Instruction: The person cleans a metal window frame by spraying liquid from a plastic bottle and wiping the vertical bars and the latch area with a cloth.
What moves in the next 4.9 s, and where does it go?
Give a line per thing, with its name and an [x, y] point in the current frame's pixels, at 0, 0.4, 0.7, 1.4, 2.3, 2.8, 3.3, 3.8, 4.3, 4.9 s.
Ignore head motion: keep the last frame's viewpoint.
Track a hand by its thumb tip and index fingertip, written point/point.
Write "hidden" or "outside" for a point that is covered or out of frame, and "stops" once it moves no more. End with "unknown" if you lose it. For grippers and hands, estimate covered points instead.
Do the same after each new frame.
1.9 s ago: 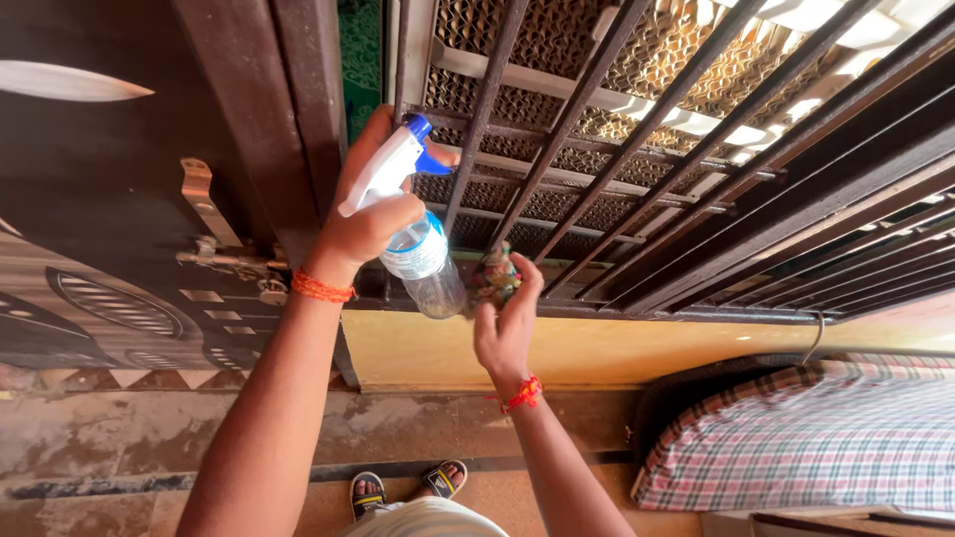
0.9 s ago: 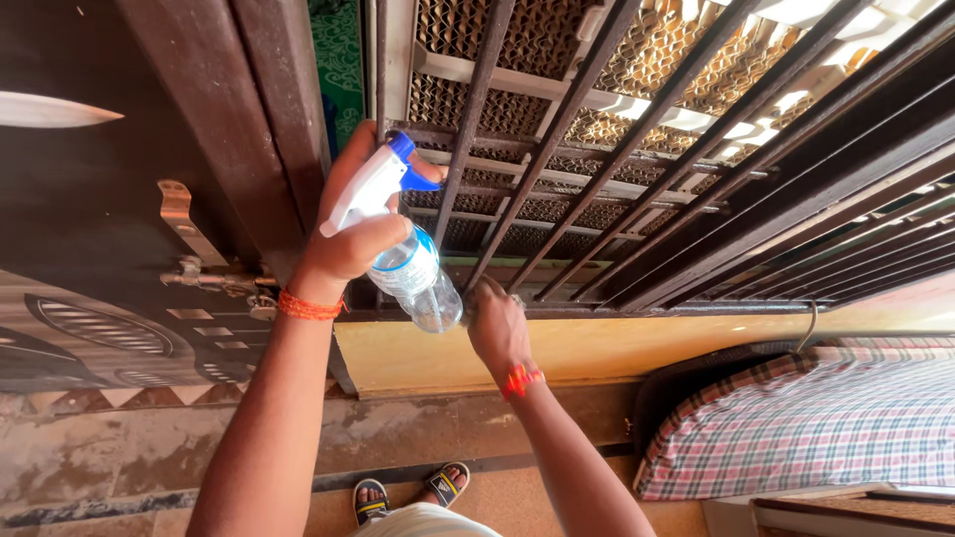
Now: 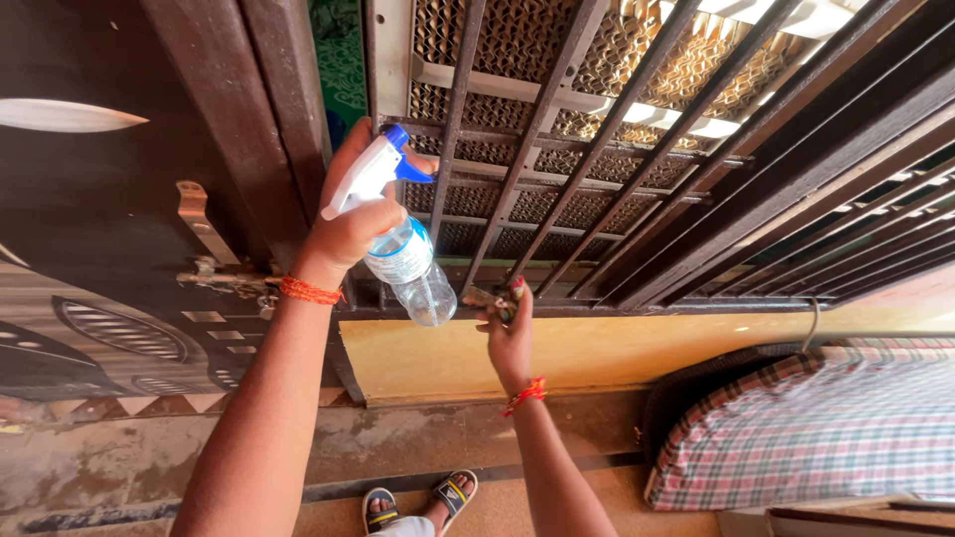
clear spray bottle with white and blue trigger: [394, 245] [395, 243] [390, 241] [443, 268] [493, 218] stops
crumpled multicolored cloth: [495, 304] [509, 278] [508, 274] [509, 292] [655, 130] [683, 164] [629, 151] [581, 194] [633, 191] [625, 179]
left hand: [396, 208]/[398, 138] [391, 205]/[395, 134] [386, 201]/[392, 143] [446, 245]/[377, 139] [530, 208]/[539, 172] [529, 191]/[541, 159] [527, 195]/[537, 162] stops
right hand: [490, 307]/[513, 275] [506, 275]/[519, 256] [506, 273]/[515, 253] [509, 288]/[515, 273] [659, 122]/[702, 86] [708, 172]/[736, 119] [611, 170]/[609, 132] [570, 211]/[575, 162] [652, 223]/[664, 195] [634, 207]/[636, 182]

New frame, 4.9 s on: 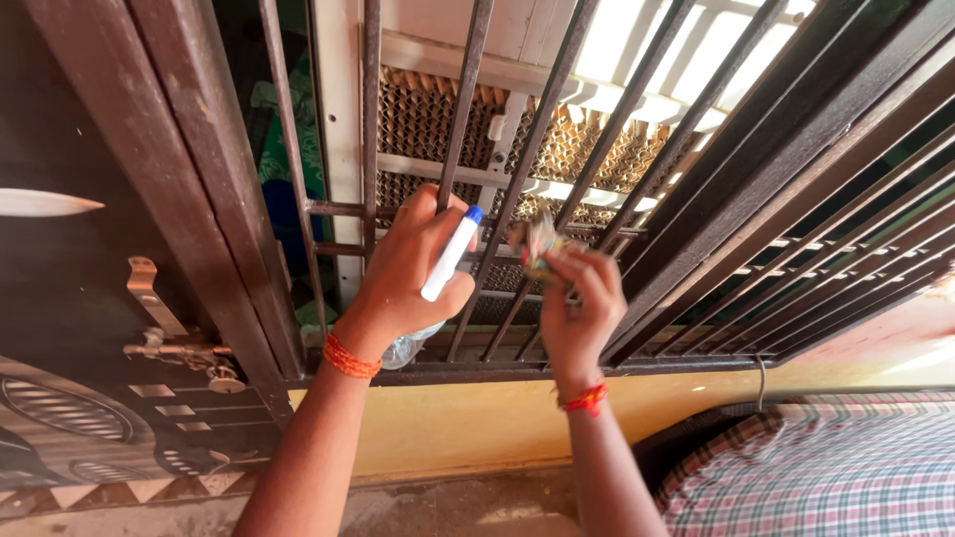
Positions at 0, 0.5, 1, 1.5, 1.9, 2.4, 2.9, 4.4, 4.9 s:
crumpled multicolored cloth: [545, 251] [568, 218] [547, 272] [558, 253] [569, 257] [529, 294] [559, 248] [553, 265] [504, 348]
right hand: [556, 274]/[553, 253] [587, 230]/[579, 205] [557, 275]/[568, 251] [561, 267]/[566, 249] [571, 272]/[585, 258] [540, 311]/[544, 279] [557, 258]/[572, 235] [549, 272]/[561, 254] [505, 348]/[513, 336]

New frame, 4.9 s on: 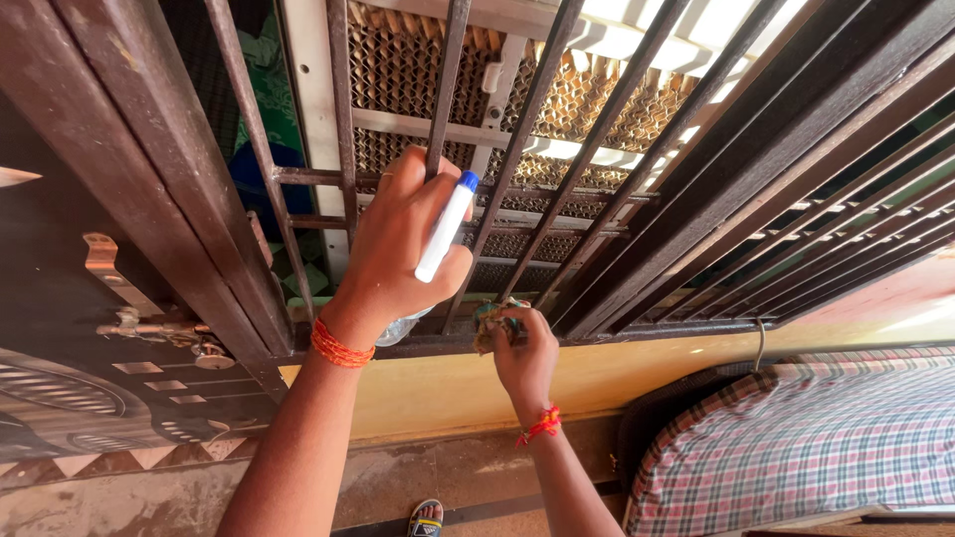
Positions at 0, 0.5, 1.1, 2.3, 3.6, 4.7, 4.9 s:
crumpled multicolored cloth: [500, 324] [508, 290] [513, 284] [479, 358] [484, 366] [463, 381] [463, 349]
right hand: [500, 323]/[509, 310] [510, 290]/[527, 271] [517, 282]/[532, 261] [485, 363]/[493, 327] [485, 388]/[491, 326] [457, 401]/[482, 336] [452, 379]/[477, 321]

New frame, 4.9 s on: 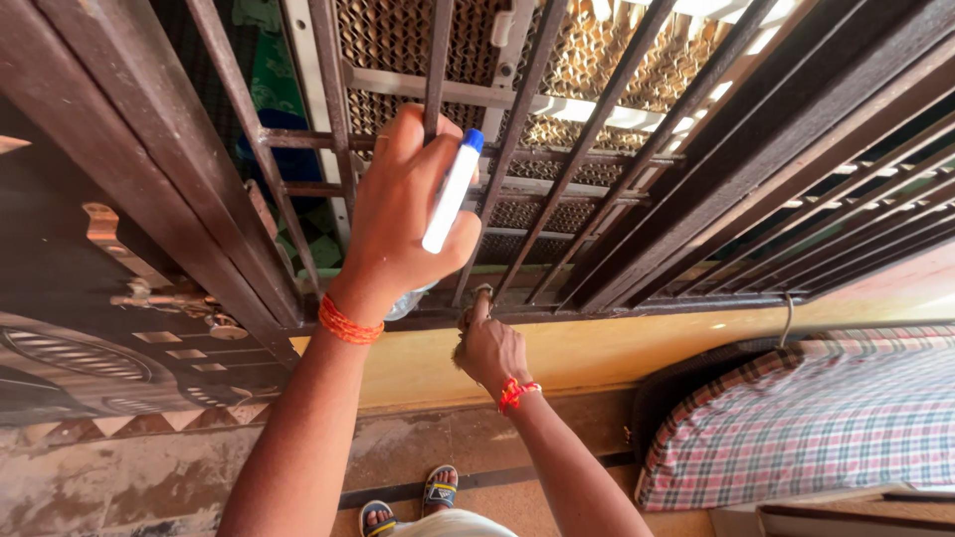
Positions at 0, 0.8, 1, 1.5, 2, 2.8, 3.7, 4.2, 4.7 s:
crumpled multicolored cloth: [472, 321] [467, 326] [455, 345] [459, 334] [464, 324] [498, 346] [491, 343] [495, 345] [496, 325]
right hand: [460, 351]/[487, 293] [458, 349]/[477, 285] [451, 370]/[461, 307] [454, 360]/[464, 296] [455, 338]/[484, 285] [499, 349]/[504, 295] [490, 361]/[504, 304] [493, 356]/[512, 297] [486, 347]/[524, 289]

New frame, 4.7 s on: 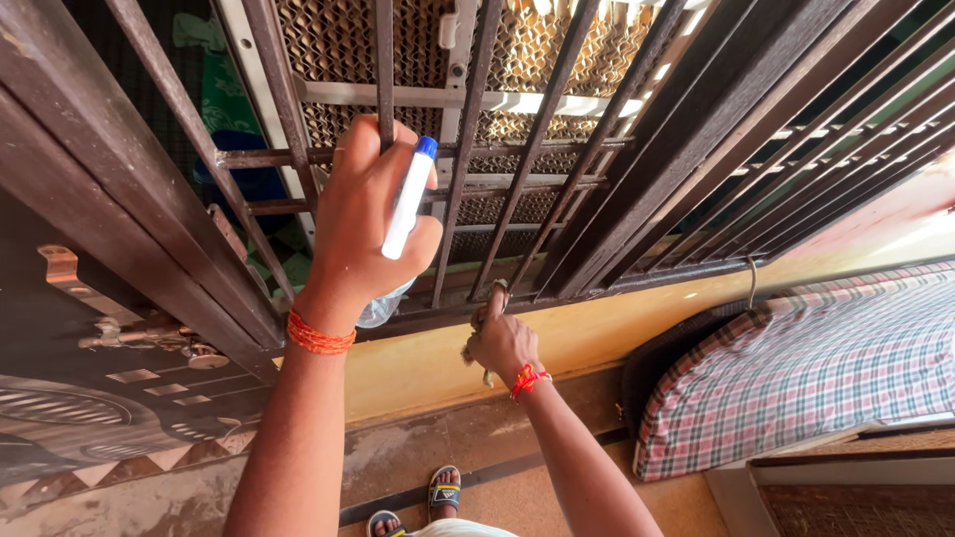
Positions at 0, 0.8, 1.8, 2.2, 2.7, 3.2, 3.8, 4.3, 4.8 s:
crumpled multicolored cloth: [482, 322] [491, 341] [512, 334] [512, 321] [516, 319] [526, 299] [511, 292] [514, 268] [514, 258]
right hand: [474, 345]/[505, 284] [482, 358]/[509, 306] [513, 359]/[511, 301] [521, 346]/[512, 291] [515, 339]/[520, 281] [528, 310]/[530, 279] [505, 306]/[500, 287] [497, 256]/[505, 257] [504, 227]/[511, 241]

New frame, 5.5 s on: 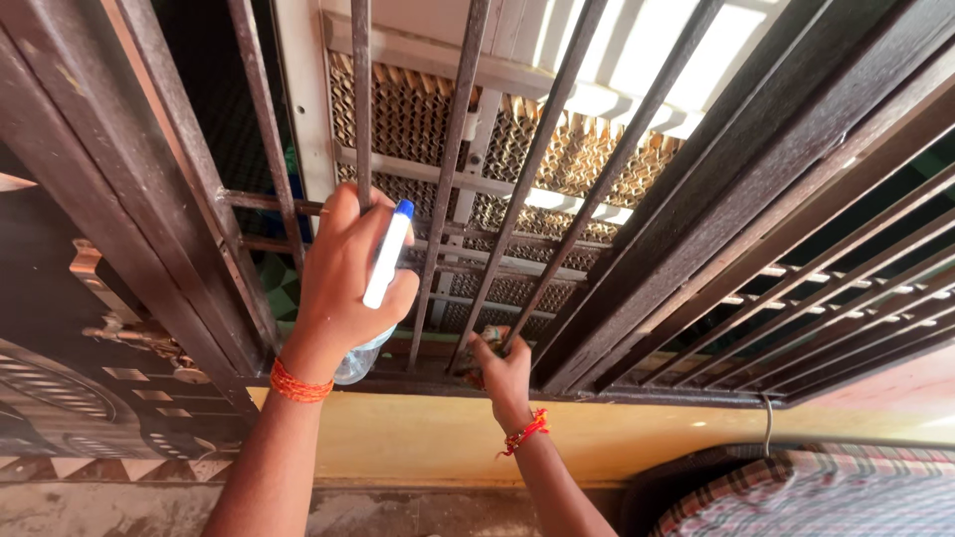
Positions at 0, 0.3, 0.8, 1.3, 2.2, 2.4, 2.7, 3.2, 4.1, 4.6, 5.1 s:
crumpled multicolored cloth: [489, 346] [516, 312] [485, 350] [507, 325] [488, 368] [493, 352] [514, 314] [516, 328] [548, 279] [559, 272] [533, 301]
right hand: [473, 335]/[482, 342] [513, 286]/[523, 291] [483, 342]/[490, 337] [500, 315]/[505, 316] [489, 369]/[494, 344] [493, 342]/[497, 327] [506, 283]/[511, 289] [508, 309]/[506, 304] [545, 280]/[545, 266] [553, 263]/[575, 258] [530, 308]/[553, 308]

